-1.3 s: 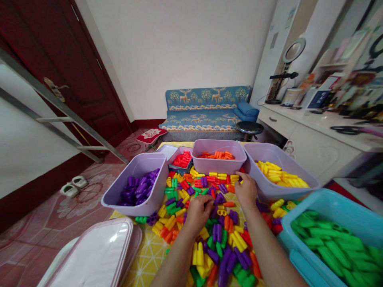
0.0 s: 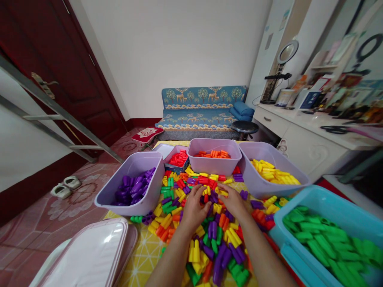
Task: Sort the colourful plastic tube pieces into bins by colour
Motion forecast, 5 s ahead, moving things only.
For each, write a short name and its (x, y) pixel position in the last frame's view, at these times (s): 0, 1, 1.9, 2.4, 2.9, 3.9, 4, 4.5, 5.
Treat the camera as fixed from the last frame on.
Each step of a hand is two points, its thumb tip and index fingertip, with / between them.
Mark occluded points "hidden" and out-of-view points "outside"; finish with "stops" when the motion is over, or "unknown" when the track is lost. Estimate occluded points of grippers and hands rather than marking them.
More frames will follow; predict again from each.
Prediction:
red tube piece: hidden hidden hidden (204, 189) (205, 199) (200, 189) (195, 183) hidden hidden
left hand: (208, 202)/(208, 187) (214, 204)/(211, 198) (210, 200)/(211, 195) (201, 195)/(204, 185) (212, 203)/(213, 192) (202, 192)/(204, 188) (199, 186)/(200, 184) (191, 177)/(188, 168) (200, 199)/(193, 185)
right hand: (221, 194)/(217, 183) (220, 202)/(218, 199) (215, 190)/(209, 182) (205, 191)/(200, 184) (210, 204)/(209, 198) (214, 198)/(213, 194) (214, 198)/(213, 194) (215, 198)/(213, 195) (213, 201)/(211, 195)

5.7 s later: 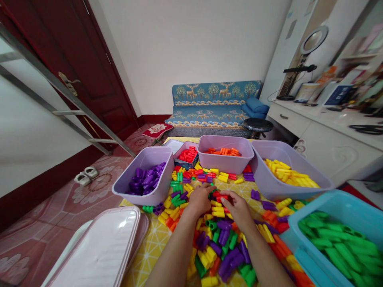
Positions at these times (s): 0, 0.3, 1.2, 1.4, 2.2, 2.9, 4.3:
green tube piece: (211, 195) (206, 187) (238, 189) (316, 200) hidden hidden hidden
green tube piece: hidden hidden hidden hidden (216, 212) (222, 198) (247, 187)
left hand: (207, 200)/(218, 188) (212, 190)/(215, 185) (219, 202)/(219, 197) (219, 202)/(219, 197) (216, 194)/(218, 195) (223, 202)/(221, 203) (217, 193)/(219, 202)
right hand: (221, 198)/(220, 194) (223, 197)/(222, 190) (242, 195)/(245, 192) (300, 204)/(296, 196) (218, 214)/(216, 211) (224, 197)/(224, 201) (250, 192)/(251, 190)

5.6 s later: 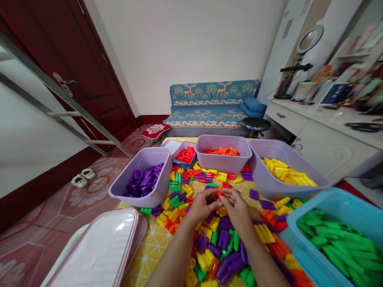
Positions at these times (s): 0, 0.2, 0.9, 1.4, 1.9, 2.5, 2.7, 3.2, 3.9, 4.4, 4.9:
red tube piece: (219, 194) (219, 194) (218, 193) (217, 196) (193, 183) hidden hidden hidden hidden hidden hidden
red tube piece: hidden hidden hidden hidden hidden hidden hidden (209, 182) (194, 176) hidden hidden
left hand: (223, 203)/(222, 194) (222, 202)/(222, 196) (215, 194)/(218, 196) (220, 200)/(218, 196) (200, 180)/(200, 178) (194, 172)/(190, 160) (202, 183)/(204, 170) (211, 185)/(207, 187) (198, 180)/(193, 168) (202, 186)/(205, 178) (217, 192)/(215, 188)
right hand: (221, 196)/(222, 191) (221, 197)/(221, 193) (227, 200)/(223, 199) (220, 200)/(220, 197) (221, 199)/(220, 197) (221, 200)/(220, 198) (221, 200)/(219, 198) (221, 200)/(219, 198) (221, 200)/(219, 198) (221, 200)/(219, 199) (223, 196)/(221, 191)

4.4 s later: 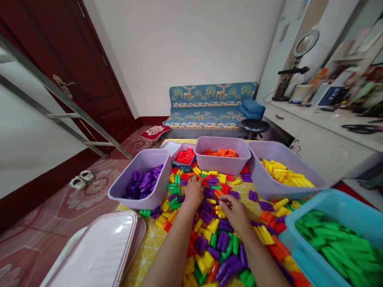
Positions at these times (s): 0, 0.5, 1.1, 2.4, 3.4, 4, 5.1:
orange tube piece: hidden (215, 193) (225, 189) hidden hidden hidden hidden
left hand: (201, 188)/(204, 179) (217, 193)/(214, 189) (209, 187)/(210, 188) (207, 187)/(207, 186) (172, 217)/(162, 206) (164, 218)/(157, 211) (207, 209)/(206, 196)
right hand: (220, 202)/(218, 200) (222, 198)/(220, 192) (226, 192)/(226, 190) (217, 226)/(213, 213) (213, 248)/(203, 241) (212, 249)/(203, 242) (262, 282)/(267, 250)

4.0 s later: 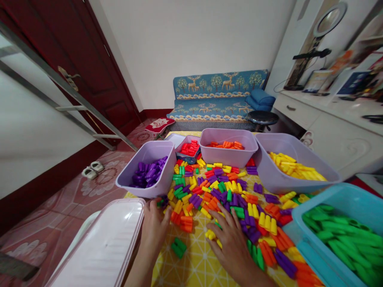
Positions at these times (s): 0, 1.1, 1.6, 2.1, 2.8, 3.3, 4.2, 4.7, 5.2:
left hand: (169, 206)/(162, 199) (211, 199)/(211, 187) (206, 197)/(206, 186) (206, 196)/(206, 186) (205, 195)/(206, 186) (204, 191)/(207, 185) stops
right hand: (216, 236)/(207, 229) (264, 267)/(271, 239) (224, 217)/(231, 197) unknown

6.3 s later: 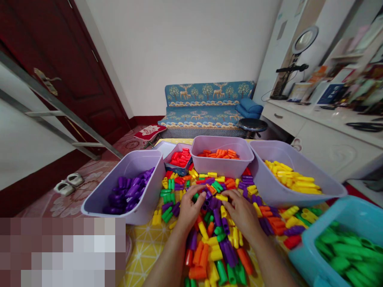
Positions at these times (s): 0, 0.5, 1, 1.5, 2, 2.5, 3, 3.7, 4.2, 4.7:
yellow tube piece: (228, 200) (272, 174) hidden hidden hidden hidden hidden hidden hidden hidden
green tube piece: hidden hidden hidden (202, 214) (215, 189) hidden hidden hidden hidden hidden
purple tube piece: hidden hidden hidden hidden hidden hidden hidden hidden (202, 213) (170, 172)
left hand: (205, 192)/(208, 188) (204, 193)/(208, 190) (205, 196)/(210, 192) (199, 193)/(205, 188) (197, 192)/(206, 191) (202, 193)/(208, 193) (198, 191)/(202, 190) (198, 190)/(204, 189) (198, 218)/(215, 209) (172, 178)/(170, 170)
right hand: (226, 200)/(222, 195) (271, 182)/(275, 180) (269, 182)/(268, 176) (199, 217)/(201, 210) (222, 192)/(219, 190) (282, 190)/(280, 175) (210, 207)/(212, 190) (217, 195)/(215, 191) (217, 195)/(215, 195) (217, 195)/(214, 195)

